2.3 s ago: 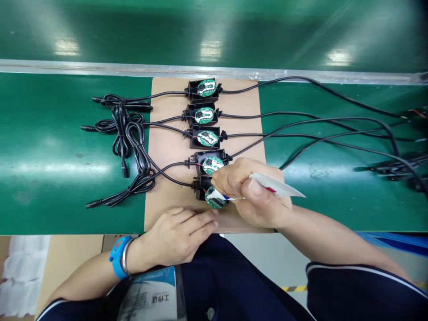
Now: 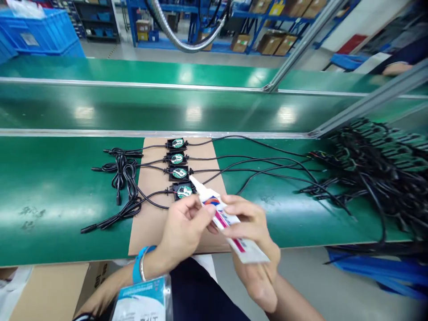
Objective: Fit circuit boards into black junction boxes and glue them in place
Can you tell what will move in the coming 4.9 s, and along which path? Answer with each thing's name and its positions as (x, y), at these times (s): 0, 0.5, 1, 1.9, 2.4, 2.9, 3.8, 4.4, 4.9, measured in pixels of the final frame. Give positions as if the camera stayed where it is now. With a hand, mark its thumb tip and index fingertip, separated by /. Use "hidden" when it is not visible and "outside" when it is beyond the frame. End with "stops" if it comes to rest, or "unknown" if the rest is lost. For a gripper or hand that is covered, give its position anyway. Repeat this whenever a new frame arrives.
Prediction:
white glue tube: (231, 225) (277, 125) (285, 135) (274, 142) stops
left hand: (218, 206)/(218, 213) (194, 201)/(196, 189) (159, 208)/(165, 199) (174, 211)/(173, 205) (178, 208)/(179, 206) (179, 212)/(179, 208) (173, 204)/(174, 211) (163, 221)/(178, 207) (179, 220)/(183, 210)
right hand: (238, 255)/(229, 231) (269, 132)/(273, 132) (273, 127)/(283, 140) (230, 220)/(207, 214) unknown

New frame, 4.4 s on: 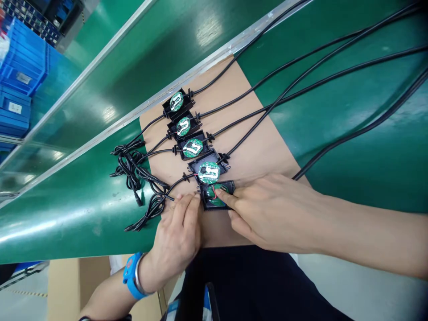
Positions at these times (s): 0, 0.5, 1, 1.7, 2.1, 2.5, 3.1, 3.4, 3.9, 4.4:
black junction box with wired circuit board: (217, 195) (218, 198) (222, 196) (223, 195) (221, 194) (220, 194) (218, 197) (217, 198) (217, 216) (219, 206)
left hand: (188, 216)/(201, 197) (206, 214)/(209, 199) (214, 213)/(220, 211) (227, 219)/(232, 204) (222, 215)/(235, 199) (219, 219)/(238, 204) (193, 209)/(200, 202) (199, 204)/(199, 204) (192, 199)/(195, 199) (183, 190)/(189, 182)
right hand: (232, 208)/(222, 197) (236, 209)/(222, 198) (253, 210)/(261, 220) (248, 198)/(250, 202) (246, 192)/(244, 196) (248, 190)/(247, 200) (255, 196)/(236, 194) (209, 222)/(205, 199) (224, 212)/(216, 205) (258, 161)/(235, 171)

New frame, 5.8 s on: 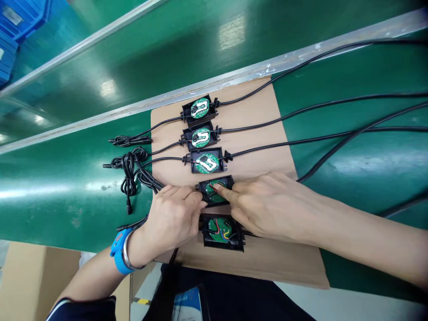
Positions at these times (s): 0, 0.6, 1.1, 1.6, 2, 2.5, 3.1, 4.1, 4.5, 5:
black junction box with wired circuit board: (217, 191) (216, 190) (217, 194) (221, 194) (222, 194) (222, 195) (220, 193) (219, 199) (217, 193) (219, 201)
left hand: (201, 201)/(199, 206) (191, 199)/(190, 203) (198, 207)/(208, 189) (211, 208)/(219, 202) (215, 211)/(222, 201) (217, 205)/(227, 194) (218, 208)/(232, 191) (192, 205)/(200, 191) (198, 197)/(195, 200) (179, 163)/(178, 160)
right hand: (232, 200)/(218, 191) (231, 200)/(229, 201) (232, 205)/(221, 195) (255, 207)/(265, 218) (242, 187)/(262, 210) (246, 190)/(258, 208) (249, 192)/(245, 199) (249, 201)/(237, 195) (198, 215)/(205, 209) (236, 158)/(230, 153)

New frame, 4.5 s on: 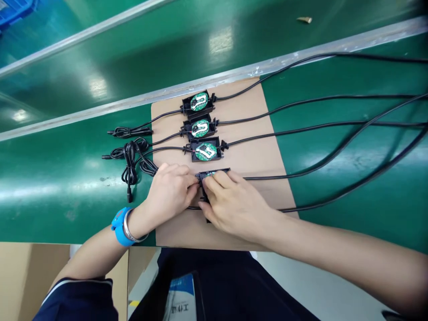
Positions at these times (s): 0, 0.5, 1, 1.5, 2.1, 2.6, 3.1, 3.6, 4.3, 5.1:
left hand: (197, 185)/(194, 189) (178, 155)/(178, 152) (181, 152)/(180, 156) (183, 158)/(183, 158) (185, 151)/(183, 163) (183, 158)/(179, 161) (192, 167)/(198, 162) (200, 166)/(203, 168) (209, 166)/(214, 161) (201, 167)/(216, 160)
right hand: (197, 201)/(204, 196) (231, 148)/(225, 145) (234, 154)/(233, 162) (215, 163)/(209, 160) (214, 163)/(207, 163) (213, 165)/(213, 167) (228, 164)/(225, 162) (225, 164)/(233, 172) (229, 156)/(233, 167) (228, 151)/(229, 163)

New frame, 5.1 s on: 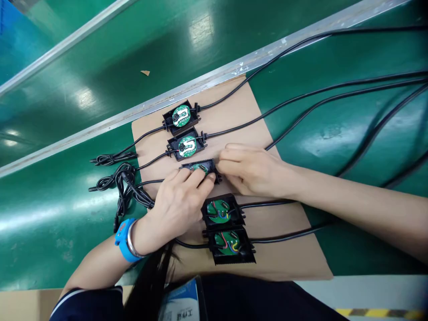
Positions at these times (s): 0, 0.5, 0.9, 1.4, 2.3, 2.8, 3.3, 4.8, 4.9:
black junction box with wired circuit board: (200, 172) (198, 173) (198, 172) (200, 191) stops
black junction box with wired circuit board: (187, 144) (187, 144) (187, 144) (184, 146) (184, 150) (185, 152) (190, 163) (194, 164) (195, 164)
left hand: (197, 190)/(212, 179) (189, 191)/(211, 173) (187, 190)/(213, 175) (165, 166)/(165, 155) (166, 158)/(168, 167) (169, 170)/(170, 172) (164, 177)/(171, 178) (189, 181)/(198, 174) (189, 180)/(198, 174)
right hand: (223, 170)/(227, 180) (222, 165)/(220, 170) (222, 162)/(219, 170) (214, 141)/(209, 139) (196, 135)/(196, 142) (197, 153)/(193, 154) (202, 165)/(197, 166) (218, 161)/(216, 165) (219, 156)/(216, 160)

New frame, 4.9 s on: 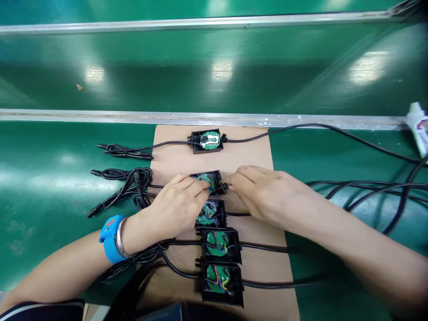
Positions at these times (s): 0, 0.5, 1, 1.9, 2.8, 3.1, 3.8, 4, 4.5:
black junction box with wired circuit board: (207, 141) (207, 141) (207, 141) (207, 141) (207, 141) (205, 140) (205, 138) (203, 139) (204, 152)
left hand: (200, 198)/(209, 194) (203, 197)/(209, 193) (202, 192)/(214, 185) (197, 192)/(220, 182) (182, 173)/(184, 173) (183, 142)/(180, 143) (187, 136)/(181, 146) (186, 141)/(180, 149) (187, 148)/(183, 156)
right hand: (237, 185)/(230, 187) (227, 176)/(232, 189) (224, 177)/(228, 179) (228, 179)/(221, 181) (205, 192)/(197, 188) (231, 138)/(225, 130) (218, 129)/(213, 132) (215, 138)/(203, 142) (216, 156)/(201, 158)

